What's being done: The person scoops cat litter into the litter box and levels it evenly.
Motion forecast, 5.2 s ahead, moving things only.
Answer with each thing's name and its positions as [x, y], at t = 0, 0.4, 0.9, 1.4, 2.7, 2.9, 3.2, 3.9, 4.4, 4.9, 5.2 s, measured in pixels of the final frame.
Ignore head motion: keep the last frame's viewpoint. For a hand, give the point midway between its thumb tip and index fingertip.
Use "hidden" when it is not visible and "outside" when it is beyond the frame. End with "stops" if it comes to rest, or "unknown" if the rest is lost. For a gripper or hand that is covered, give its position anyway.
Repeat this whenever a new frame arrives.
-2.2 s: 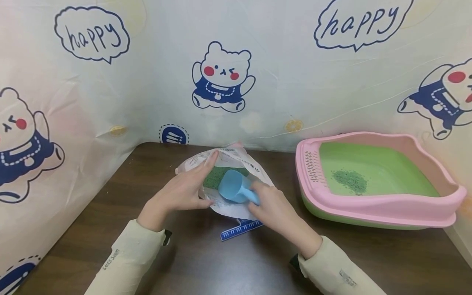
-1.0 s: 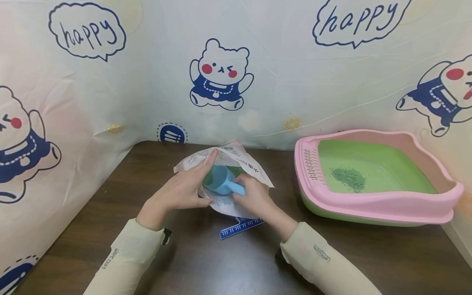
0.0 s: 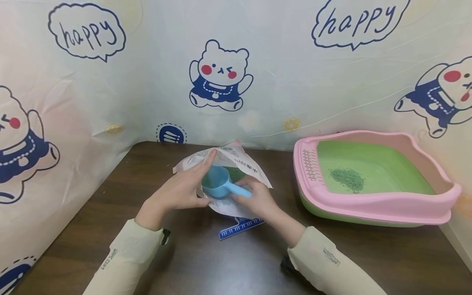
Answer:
light blue plastic scoop: [221, 184] [225, 187] [233, 190] [239, 192] [260, 203] [266, 204] [276, 203] [302, 193] [322, 188] [344, 179] [355, 173]
right hand: [228, 192] [234, 196] [246, 201] [255, 206] [283, 217] [290, 217] [302, 217] [332, 212] [352, 209] [374, 203] [384, 198]

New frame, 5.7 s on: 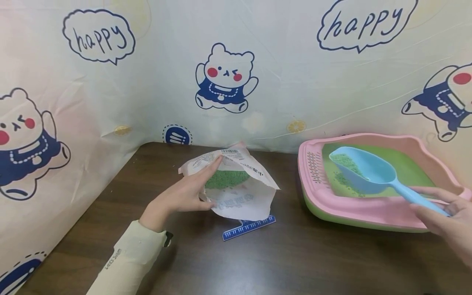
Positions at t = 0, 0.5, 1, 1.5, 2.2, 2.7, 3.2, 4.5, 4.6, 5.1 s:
light blue plastic scoop: [377, 175] [390, 174] [393, 174] [390, 177] [382, 179] [380, 180] [382, 180] [389, 175] [387, 174] [367, 173]
right hand: [405, 198] [417, 195] [419, 194] [416, 193] [404, 186] [398, 185] [401, 187] [413, 186] [412, 186] [392, 191]

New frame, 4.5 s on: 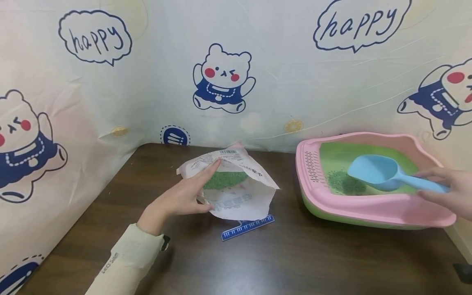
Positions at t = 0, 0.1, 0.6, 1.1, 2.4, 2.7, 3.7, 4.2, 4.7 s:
light blue plastic scoop: [385, 174] [384, 172] [363, 172] [335, 177] [286, 198] [274, 204] [254, 193] [246, 190] [242, 187]
right hand: [409, 184] [408, 184] [389, 189] [361, 196] [314, 212] [298, 215] [266, 202] [257, 200] [249, 197]

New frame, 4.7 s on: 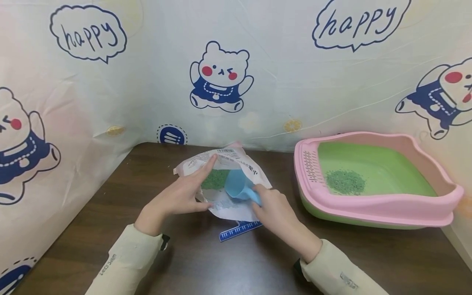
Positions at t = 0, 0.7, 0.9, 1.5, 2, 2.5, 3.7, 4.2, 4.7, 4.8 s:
light blue plastic scoop: [240, 187] [234, 183] [234, 182] [228, 182] [227, 181] [230, 185] [244, 194] [253, 200] [260, 203] [262, 203]
right hand: [247, 198] [237, 191] [236, 190] [230, 189] [230, 187] [239, 194] [262, 208] [273, 214] [284, 218] [287, 218]

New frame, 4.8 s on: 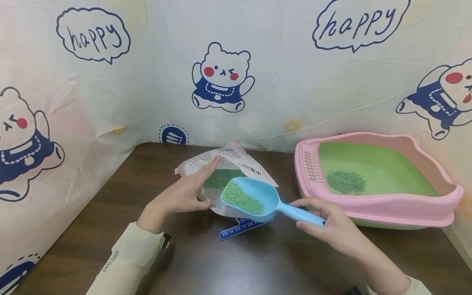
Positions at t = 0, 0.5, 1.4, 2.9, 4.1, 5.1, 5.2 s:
light blue plastic scoop: [263, 202] [272, 201] [305, 190] [385, 172] [374, 165] [368, 164] [368, 164]
right hand: [287, 216] [299, 215] [333, 209] [412, 191] [394, 175] [384, 172] [384, 172]

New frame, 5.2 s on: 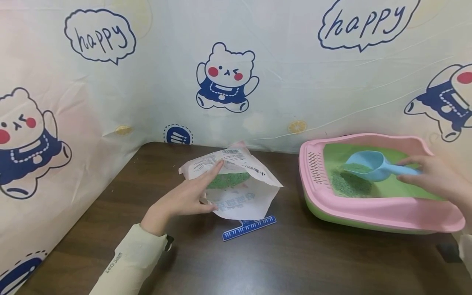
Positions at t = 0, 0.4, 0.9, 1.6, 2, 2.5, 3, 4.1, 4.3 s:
light blue plastic scoop: [375, 166] [376, 166] [375, 166] [376, 169] [377, 165] [360, 171] [318, 192] [262, 195] [256, 191]
left hand: [213, 185] [213, 185] [213, 185] [213, 185] [212, 183] [213, 180] [212, 175] stops
right hand: [391, 174] [391, 174] [388, 173] [389, 176] [395, 178] [384, 192] [346, 212] [275, 209] [269, 204]

